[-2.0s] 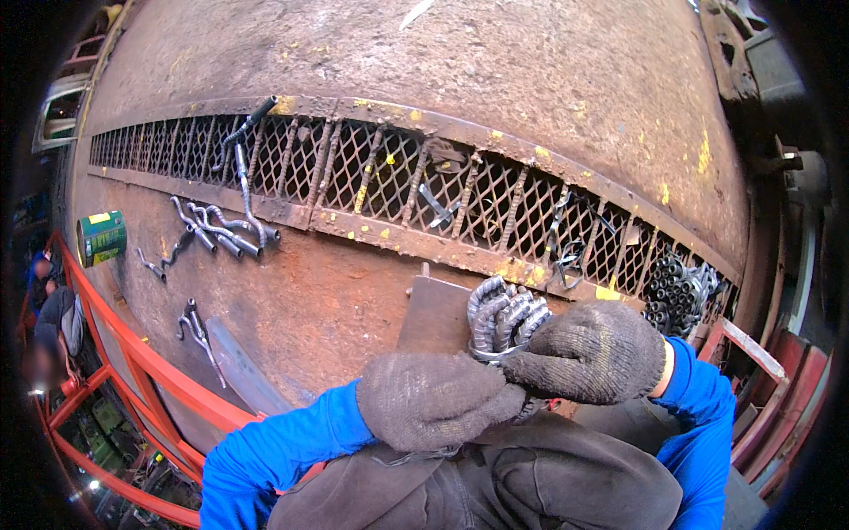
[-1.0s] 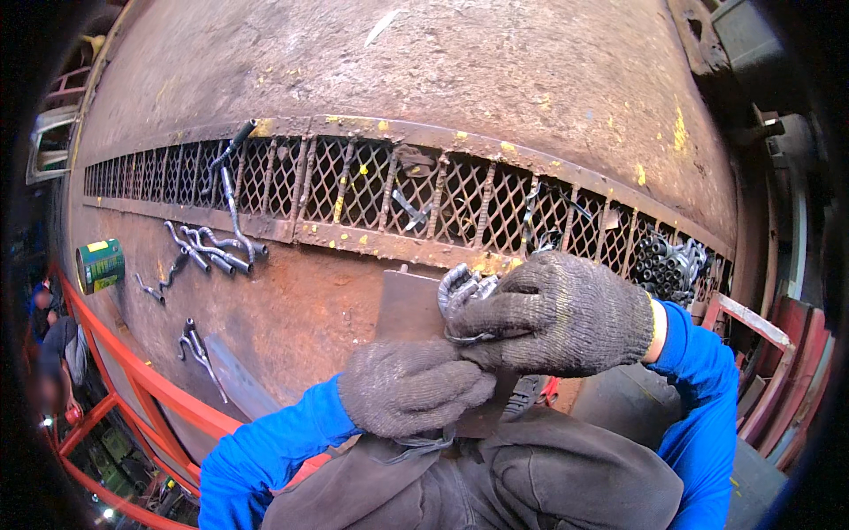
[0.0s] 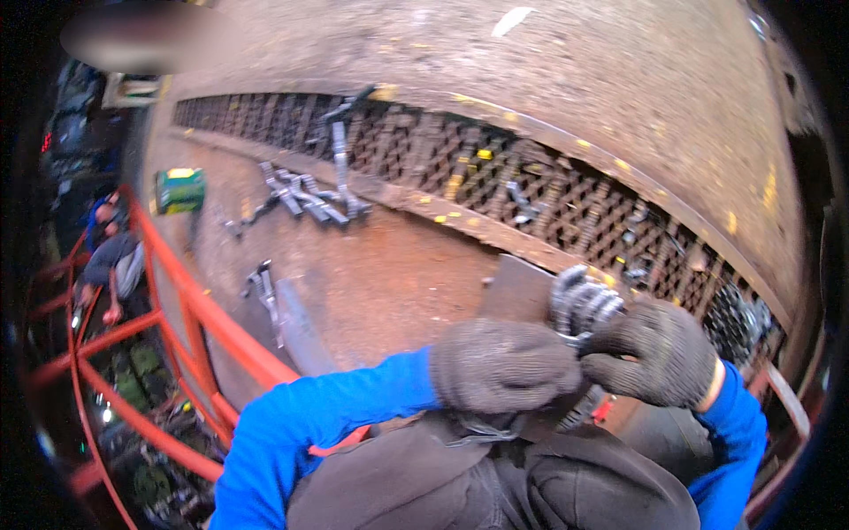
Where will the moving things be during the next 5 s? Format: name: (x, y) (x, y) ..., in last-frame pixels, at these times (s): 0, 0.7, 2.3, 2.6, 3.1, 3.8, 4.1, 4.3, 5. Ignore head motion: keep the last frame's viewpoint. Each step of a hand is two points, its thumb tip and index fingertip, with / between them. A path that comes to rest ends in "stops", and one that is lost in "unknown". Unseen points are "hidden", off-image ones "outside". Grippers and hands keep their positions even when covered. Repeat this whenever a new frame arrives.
bundle of bent metal tubes with loose tie: (581, 310) (580, 318) (579, 315) (577, 318) (590, 334) (588, 315) (586, 313) (601, 309) (594, 315)
left hand: (544, 396)/(568, 372) (526, 401)/(565, 374) (558, 412)/(569, 399) (567, 416)/(570, 397) (544, 414)/(566, 401) (565, 376)/(579, 371) (556, 413)/(579, 391) (580, 383)/(579, 372) (568, 342)/(564, 359)
right hand: (608, 376)/(594, 364) (609, 368)/(618, 351) (627, 321)/(602, 318) (619, 356)/(615, 321) (615, 385)/(624, 384) (637, 376)/(623, 359) (627, 367)/(598, 347) (636, 360)/(618, 353) (630, 375)/(621, 353)

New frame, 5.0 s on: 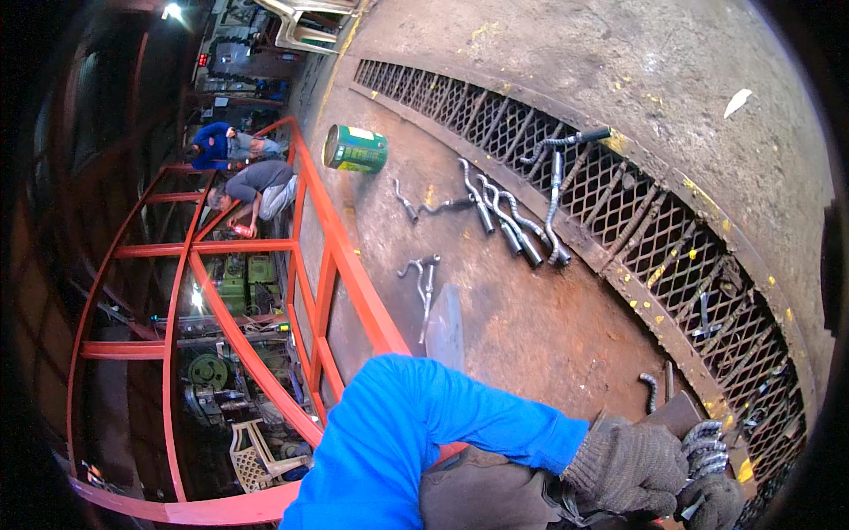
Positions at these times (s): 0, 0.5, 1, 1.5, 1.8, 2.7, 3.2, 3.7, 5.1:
bundle of bent metal tubes with loose tie: (703, 457) (690, 459) (668, 455) (667, 454) (669, 454) (685, 498) (682, 485) (680, 474) (679, 466)
left hand: (680, 488)/(666, 495) (659, 482)/(660, 467) (644, 499)/(669, 444) (648, 492)/(669, 438) (645, 496)/(654, 444) (666, 524)/(697, 484) (665, 516)/(672, 464) (662, 513)/(662, 472) (657, 493)/(677, 456)

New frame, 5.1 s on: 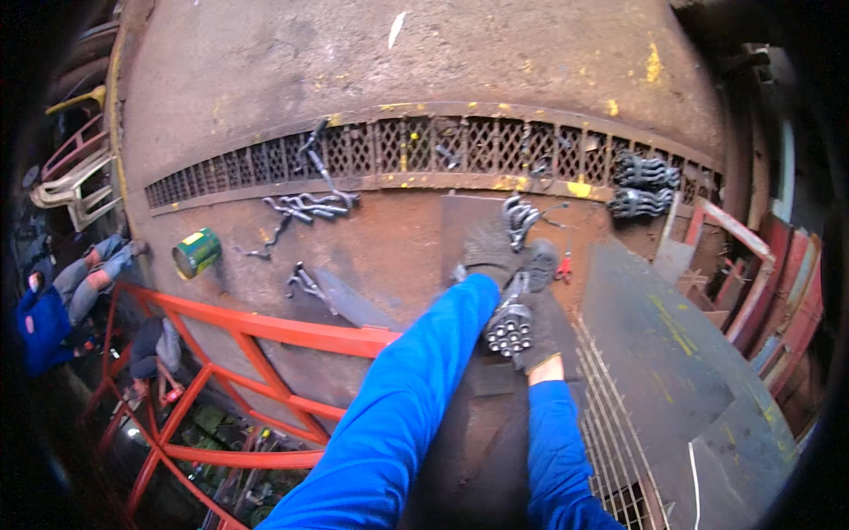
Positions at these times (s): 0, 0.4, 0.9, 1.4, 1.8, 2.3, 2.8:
bundle of bent metal tubes with loose tie: (517, 223) (453, 217) (333, 427) (331, 412) (304, 466) outside hidden
tied bundle of bent metal tubes: (511, 322) (504, 314) (564, 348) (636, 472) (653, 463) outside hidden
left hand: (521, 244)/(511, 220) (477, 255)/(469, 223) (356, 417)/(341, 398) (379, 432)/(369, 412) (281, 458)/(302, 448) unknown
right hand: (532, 293)/(520, 297) (507, 295)/(501, 302) (581, 343)/(564, 357) (646, 447)/(633, 452) (641, 457)/(635, 446) (712, 474)/(738, 414) unknown

